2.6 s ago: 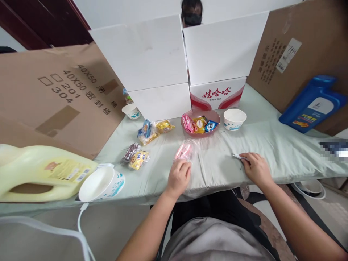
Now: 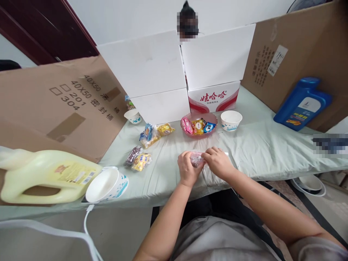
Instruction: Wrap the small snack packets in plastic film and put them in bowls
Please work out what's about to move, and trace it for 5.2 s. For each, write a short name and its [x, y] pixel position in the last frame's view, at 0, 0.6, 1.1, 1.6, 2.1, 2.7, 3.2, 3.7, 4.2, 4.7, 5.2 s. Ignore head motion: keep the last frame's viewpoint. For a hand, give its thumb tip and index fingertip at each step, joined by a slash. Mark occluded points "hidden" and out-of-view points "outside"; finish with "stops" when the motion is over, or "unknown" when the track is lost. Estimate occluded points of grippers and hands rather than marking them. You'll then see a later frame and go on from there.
pink snack packet: [196, 160] [198, 161] [199, 161] [198, 160] [197, 160] [167, 135] [199, 115] stops
clear plastic film: [196, 159] [196, 161] [186, 166] [195, 165] [199, 166] [186, 167] [188, 168] [193, 164] [204, 162] [202, 169] [204, 172]
white utility knife: [211, 154] [247, 155] stops
left hand: [204, 161]/[193, 152] [191, 154]/[188, 157] [164, 167]/[162, 166] [186, 161]/[185, 158] [197, 170]/[191, 161] [169, 141]/[163, 139] [196, 118]/[194, 106] [200, 172]/[199, 174] [205, 177]/[211, 164] [190, 160]/[191, 154] [190, 168]/[186, 156]
right hand: [206, 158]/[204, 159] [202, 171]/[200, 161] [211, 168]/[209, 166] [204, 167]/[206, 151] [208, 166]/[204, 152] [207, 166]/[203, 157] [207, 167]/[203, 156] [213, 165]/[206, 157] [192, 171]/[187, 162] [205, 161]/[205, 150] [212, 160]/[214, 146]

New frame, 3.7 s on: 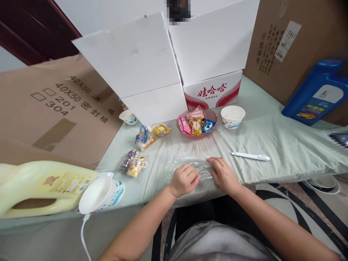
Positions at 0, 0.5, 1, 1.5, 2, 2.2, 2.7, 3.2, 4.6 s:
clear plastic film: [190, 168] [203, 166] [201, 173] [203, 176] [200, 174] [201, 174] [196, 169] [197, 170] [201, 176]
left hand: [198, 178]/[198, 179] [205, 182]/[211, 167] [188, 165]/[189, 157] [189, 171]/[184, 158] [178, 212]/[184, 199] [175, 204]/[183, 200] [167, 170]/[167, 172] [171, 167]/[170, 167] [169, 184]/[172, 182]
right hand: [213, 169]/[205, 161] [189, 178]/[183, 167] [205, 164]/[204, 152] [213, 162]/[214, 146] [238, 199]/[226, 184] [237, 190]/[226, 184] [229, 161]/[226, 161] [221, 156]/[222, 148] [235, 175]/[228, 174]

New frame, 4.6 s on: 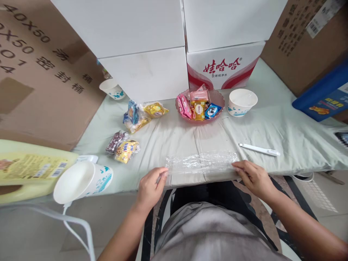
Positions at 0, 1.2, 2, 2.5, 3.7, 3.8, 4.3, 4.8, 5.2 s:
clear plastic film: [201, 166] [202, 164] [226, 164] [222, 160] [220, 158] [222, 160] [221, 152] [218, 152] [221, 150]
left hand: [165, 173]/[168, 170] [197, 176]/[191, 157] [223, 201]/[228, 174] [224, 198]/[227, 176] [215, 158]/[216, 159] [215, 158]/[217, 160] [210, 159]/[216, 162] [213, 157]/[218, 153] [213, 156]/[215, 155]
right hand: [238, 168]/[231, 166] [217, 177]/[215, 156] [235, 165]/[226, 166] [214, 144]/[214, 145] [223, 187]/[217, 171] [229, 187]/[221, 176] [228, 157]/[222, 157] [219, 146]/[219, 146] [230, 140]/[226, 137]

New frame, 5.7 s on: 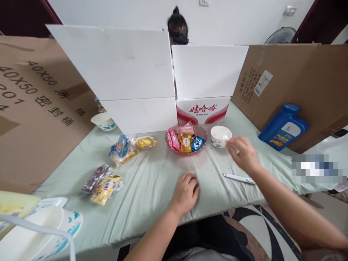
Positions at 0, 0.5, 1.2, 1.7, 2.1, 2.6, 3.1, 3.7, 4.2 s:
clear plastic film: [225, 142] [215, 135] hidden hidden hidden hidden hidden hidden hidden
white utility knife: [239, 178] [239, 178] [238, 182] [236, 180] [202, 186] [234, 180] stops
yellow snack packet: [145, 143] [145, 143] [152, 146] [192, 183] [186, 187] [191, 185] [183, 192] [183, 196] [180, 189]
yellow-orange snack packet: hidden hidden hidden [191, 194] [184, 200] [190, 199] [184, 205] [182, 211] [178, 204]
clear plastic film: [144, 144] [144, 144] [152, 146] [191, 187] [185, 190] [190, 188] [183, 193] [181, 197] [168, 191]
left hand: [197, 187]/[199, 187] [198, 188]/[199, 188] [152, 147]/[153, 141] [189, 212]/[189, 197] [184, 201]/[178, 184] [181, 198]/[181, 192] [179, 194]/[176, 191] [171, 197]/[168, 195] [140, 195]/[139, 197]
right hand: [228, 145]/[223, 145] [213, 137]/[213, 136] [233, 182]/[231, 176] [234, 181]/[232, 176] [193, 194]/[187, 188] [211, 182]/[211, 174] [187, 196]/[186, 180] [192, 189]/[185, 182] [194, 187]/[187, 180]

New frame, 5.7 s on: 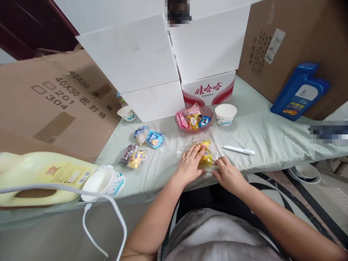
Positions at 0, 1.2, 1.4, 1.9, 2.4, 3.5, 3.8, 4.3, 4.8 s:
yellow snack packet: [203, 151] [201, 157] [201, 157] [204, 152] [216, 148] [200, 112] [201, 117] stops
yellow-orange snack packet: [204, 162] [194, 171] [194, 171] [183, 173] [165, 141] [197, 108] stops
clear plastic film: [206, 156] [202, 161] [203, 159] [198, 165] [198, 165] [212, 163] [199, 164] [199, 164] [197, 160]
left hand: [204, 168]/[207, 149] [187, 150]/[188, 147] [186, 151]/[189, 149] [185, 180]/[188, 171] [163, 137]/[164, 130] [190, 175]/[192, 166] [194, 164]/[198, 160] [190, 176]/[192, 161] [174, 153]/[172, 152]
right hand: [213, 171]/[212, 165] [216, 149]/[212, 142] [217, 148]/[214, 143] [210, 155]/[204, 148] [221, 147]/[218, 141] [199, 113]/[199, 106] [200, 162]/[198, 152] [202, 162]/[206, 143] [196, 202]/[182, 179]

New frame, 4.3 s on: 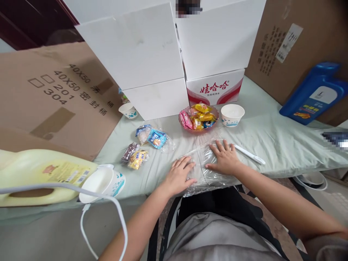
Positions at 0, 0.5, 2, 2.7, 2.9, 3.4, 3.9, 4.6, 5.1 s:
clear plastic film: [203, 167] [201, 163] [193, 158] [196, 156] [199, 159] [207, 170] [208, 166] [214, 161] [208, 156]
left hand: [193, 180]/[195, 164] [176, 154]/[174, 154] [161, 156]/[163, 156] [188, 162]/[189, 154] [189, 171]/[188, 157] [179, 183]/[182, 185] [179, 163]/[179, 158] [221, 194]/[223, 170] [215, 177]/[216, 171]
right hand: [206, 165]/[210, 145] [199, 208]/[185, 183] [219, 142]/[217, 141] [205, 151]/[204, 143] [213, 165]/[210, 151] [238, 177]/[233, 177] [234, 160]/[234, 156] [222, 155]/[216, 155] [207, 150]/[205, 144]

